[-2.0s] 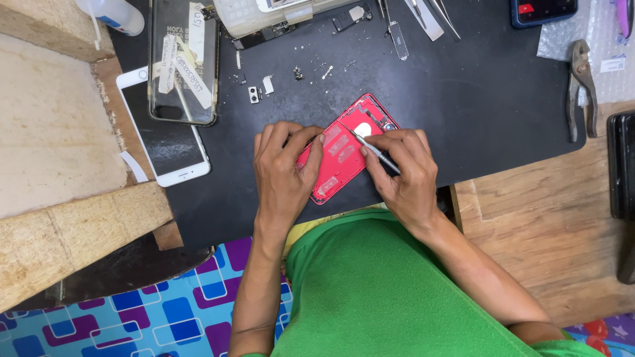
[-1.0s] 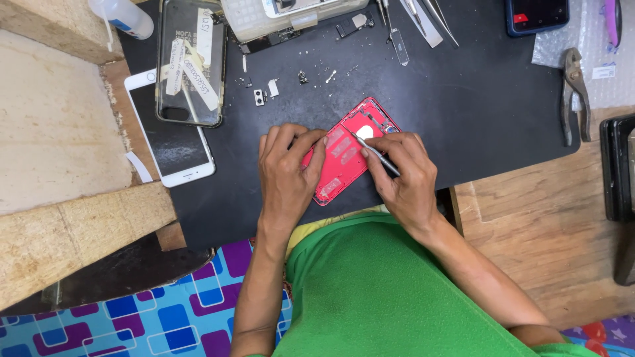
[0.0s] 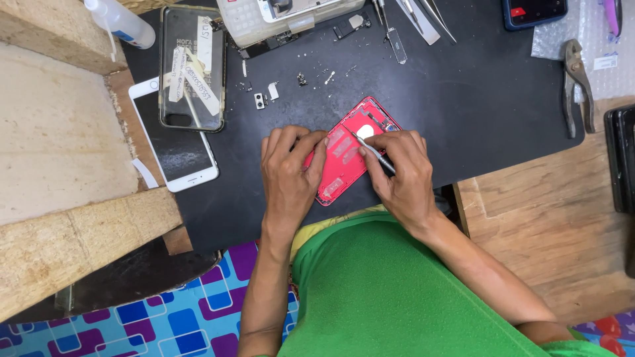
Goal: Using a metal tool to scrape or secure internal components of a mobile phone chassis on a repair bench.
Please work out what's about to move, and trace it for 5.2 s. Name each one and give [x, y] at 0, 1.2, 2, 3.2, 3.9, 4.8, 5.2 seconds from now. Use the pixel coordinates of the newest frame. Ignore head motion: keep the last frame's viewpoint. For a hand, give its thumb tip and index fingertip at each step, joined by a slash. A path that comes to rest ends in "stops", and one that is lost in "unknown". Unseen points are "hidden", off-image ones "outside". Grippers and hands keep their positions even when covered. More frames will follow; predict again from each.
red phone chassis: [350, 151] [350, 150] [352, 151] [355, 152] [342, 156] stops
slim silver metal tool: [375, 154] [376, 152] [439, 140] [417, 129] [368, 115] [365, 113] [357, 129]
left hand: [323, 140]/[327, 137] [324, 140]/[326, 137] [349, 123]/[345, 120] [352, 121]/[339, 122] [331, 142]/[314, 138] [327, 142]/[314, 139] [311, 138]/[306, 121]
right hand: [364, 147]/[368, 144] [360, 146]/[373, 139] [428, 136]/[439, 135] [403, 123]/[407, 121] [358, 115]/[356, 111] [357, 114]/[355, 110] [351, 129]/[347, 127]

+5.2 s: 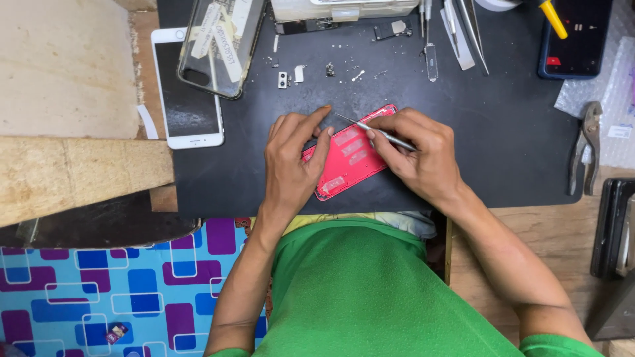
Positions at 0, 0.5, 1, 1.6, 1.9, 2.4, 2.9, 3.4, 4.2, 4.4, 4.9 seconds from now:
red phone chassis: [350, 153] [348, 153] [347, 154] [347, 153] [348, 153] [348, 153] [348, 152] [349, 152] [365, 149] stops
slim silver metal tool: [377, 132] [373, 140] [373, 141] [374, 141] [372, 142] [372, 142] [372, 141] [377, 136] [406, 150] stops
left hand: [330, 129]/[330, 110] [329, 129]/[334, 119] [330, 129]/[330, 117] [327, 128]/[331, 122] [328, 129]/[331, 123] [328, 129]/[331, 123] [329, 130]/[331, 119] [332, 130]/[331, 118] [339, 134]/[347, 127] stops
right hand: [371, 130]/[368, 127] [369, 136]/[366, 136] [369, 136]/[366, 136] [371, 135]/[366, 134] [369, 135]/[364, 136] [368, 136]/[363, 135] [369, 137]/[363, 136] [374, 132]/[371, 130] [401, 146]/[405, 141] stops

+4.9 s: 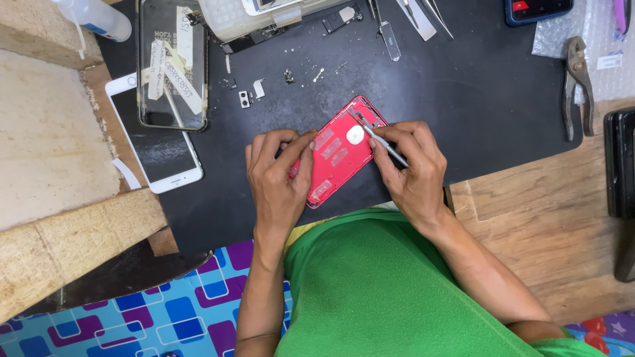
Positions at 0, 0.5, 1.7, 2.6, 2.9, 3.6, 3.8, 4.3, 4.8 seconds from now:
slim silver metal tool: [379, 140] [378, 138] [378, 135] [377, 134] [378, 134] [379, 133] [420, 127] [435, 136] [414, 145]
left hand: [309, 143]/[314, 136] [309, 143]/[314, 136] [307, 143]/[315, 136] [306, 142]/[314, 136] [306, 142]/[314, 136] [307, 144]/[314, 135] [311, 144]/[308, 127] [374, 169]/[371, 160] [370, 168]/[372, 162]
right hand: [373, 139]/[374, 130] [372, 138]/[374, 131] [370, 130]/[376, 128] [371, 126]/[379, 130] [368, 127]/[376, 128] [365, 130]/[379, 129] [413, 115]/[415, 116] [425, 133]/[429, 126] [398, 152]/[399, 140]

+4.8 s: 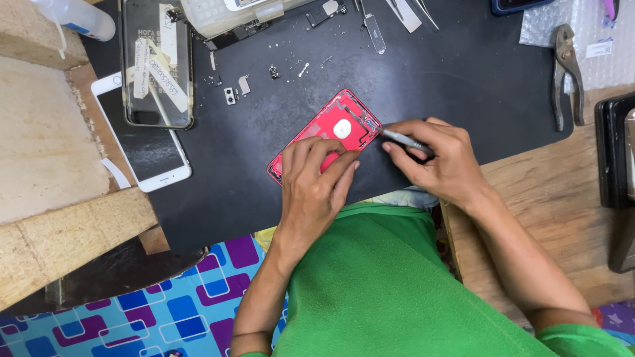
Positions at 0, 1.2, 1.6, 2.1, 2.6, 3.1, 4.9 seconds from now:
slim silver metal tool: [399, 138] [393, 130] [386, 136] [388, 136] [386, 137] [396, 125] [405, 118]
left hand: [355, 162]/[357, 156] [371, 158]/[361, 131] [370, 159]/[358, 137] [372, 160]/[361, 139] [370, 159]/[360, 139] [372, 158]/[364, 133] unknown
right hand: [384, 145]/[384, 134] [386, 128]/[376, 127] [380, 131]/[372, 130] [382, 132]/[374, 130] [381, 131]/[374, 130] [388, 125]/[380, 123] [393, 118]/[385, 118]

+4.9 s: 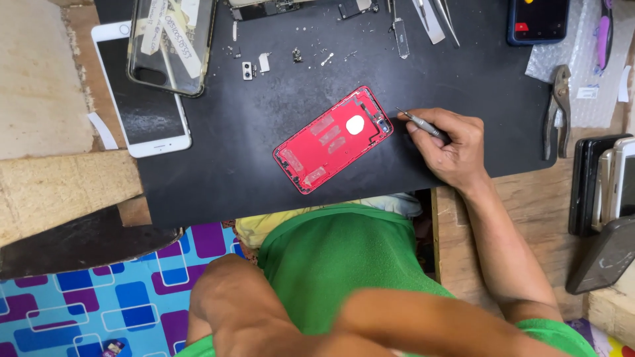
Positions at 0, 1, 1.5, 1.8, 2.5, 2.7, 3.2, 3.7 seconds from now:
slim silver metal tool: [421, 124] [389, 87] [369, 97] [378, 91] [375, 93] stops
right hand: [409, 123]/[402, 121] [384, 83]/[385, 79] [363, 91]/[362, 89] [372, 83]/[371, 82] [366, 87]/[366, 83] [366, 88]/[366, 85] [362, 92]/[361, 87] [373, 86]/[370, 88]

